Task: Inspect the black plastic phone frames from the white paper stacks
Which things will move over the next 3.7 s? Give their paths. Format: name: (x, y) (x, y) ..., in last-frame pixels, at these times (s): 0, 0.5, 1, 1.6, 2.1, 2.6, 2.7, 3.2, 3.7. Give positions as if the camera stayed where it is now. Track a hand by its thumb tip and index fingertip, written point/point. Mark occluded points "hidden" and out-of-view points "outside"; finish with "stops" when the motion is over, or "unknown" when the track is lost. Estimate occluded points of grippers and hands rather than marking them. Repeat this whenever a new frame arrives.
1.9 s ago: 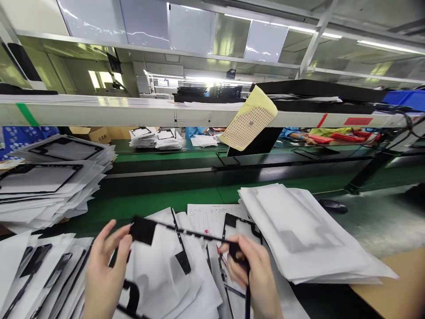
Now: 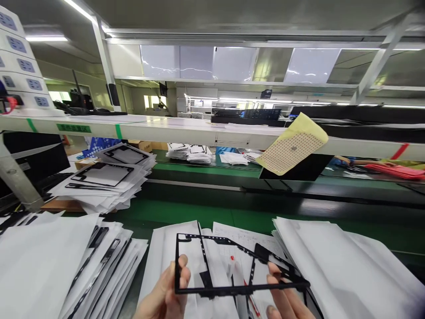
black plastic phone frame: hidden (191, 260) (214, 250) (212, 229) (191, 259) (218, 264) (217, 264) (214, 268) (248, 265)
small stack of white sheets: (186, 270) (186, 270) (186, 270) (186, 270) (186, 270) (186, 270) (186, 270) (186, 270) (187, 288)

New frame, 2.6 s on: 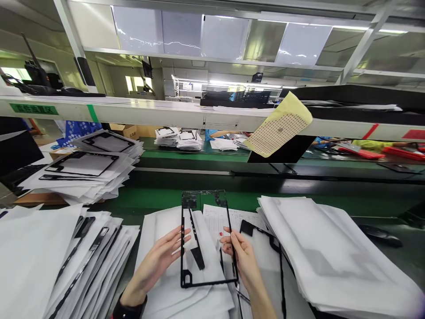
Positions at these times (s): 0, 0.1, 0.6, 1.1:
black plastic phone frame: (209, 239) (208, 240) (205, 243) (235, 238)
left hand: (175, 232)/(184, 225) (175, 235)/(183, 227) (184, 234)/(180, 232) (152, 259)/(140, 256)
right hand: (230, 231)/(224, 230) (228, 231)/(224, 230) (227, 235)/(224, 234) (258, 238)/(255, 236)

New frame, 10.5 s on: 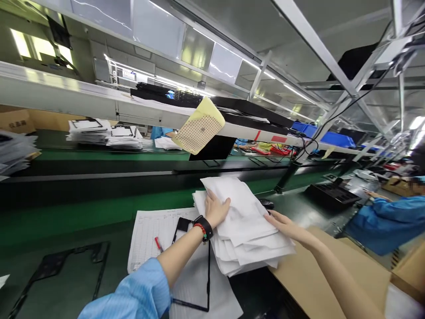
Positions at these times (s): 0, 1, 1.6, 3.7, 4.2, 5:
black plastic phone frame: (63, 284) (63, 284) (63, 284) outside (108, 278) (136, 244)
black plastic phone frame: (191, 263) (191, 263) hidden outside stops
small stack of white sheets: (242, 214) (203, 203) stops
left hand: (226, 198)/(217, 191) (187, 206)/(183, 201) outside outside outside outside
right hand: (263, 214)/(264, 211) (219, 225)/(214, 223) unknown

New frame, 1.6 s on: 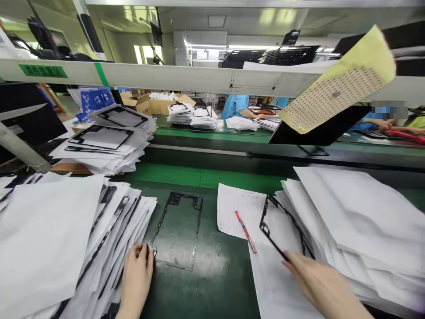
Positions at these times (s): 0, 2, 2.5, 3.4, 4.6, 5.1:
black plastic phone frame: (178, 230) (152, 222) (225, 235) (243, 217) (193, 245) (183, 249)
black plastic phone frame: hidden (186, 238) (186, 238) (186, 238) hidden (212, 236)
left hand: (150, 251)/(148, 247) (138, 244)/(121, 236) (188, 241)/(178, 236) (150, 254)/(143, 246) unknown

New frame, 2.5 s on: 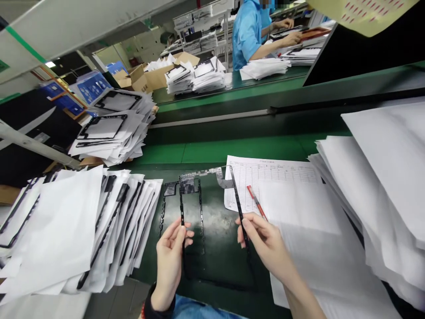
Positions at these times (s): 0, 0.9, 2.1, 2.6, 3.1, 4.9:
black plastic phone frame: (212, 226) (239, 202) (176, 235) (158, 243) (158, 243) hidden
black plastic phone frame: (182, 229) (182, 229) hidden (202, 222) (297, 221) (303, 231)
left hand: (183, 225)/(180, 217) (158, 232)/(154, 224) unknown
right hand: (242, 219)/(237, 228) (274, 201)/(271, 207) (208, 213)/(209, 221) (240, 219)/(233, 209) (318, 211)/(311, 210) (288, 303)/(266, 253)

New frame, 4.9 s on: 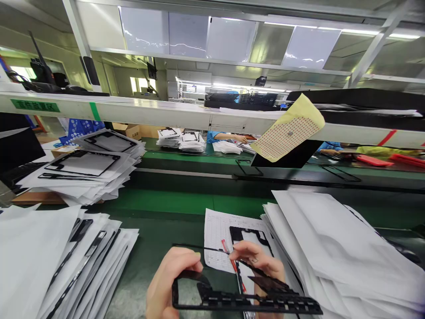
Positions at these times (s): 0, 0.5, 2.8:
black plastic phone frame: (236, 279) (216, 277) (212, 294)
left hand: (163, 302)/(199, 259) (173, 243)/(177, 241) (168, 226)/(151, 218)
right hand: (262, 281)/(249, 275) (254, 294)/(232, 298) (275, 290)/outside

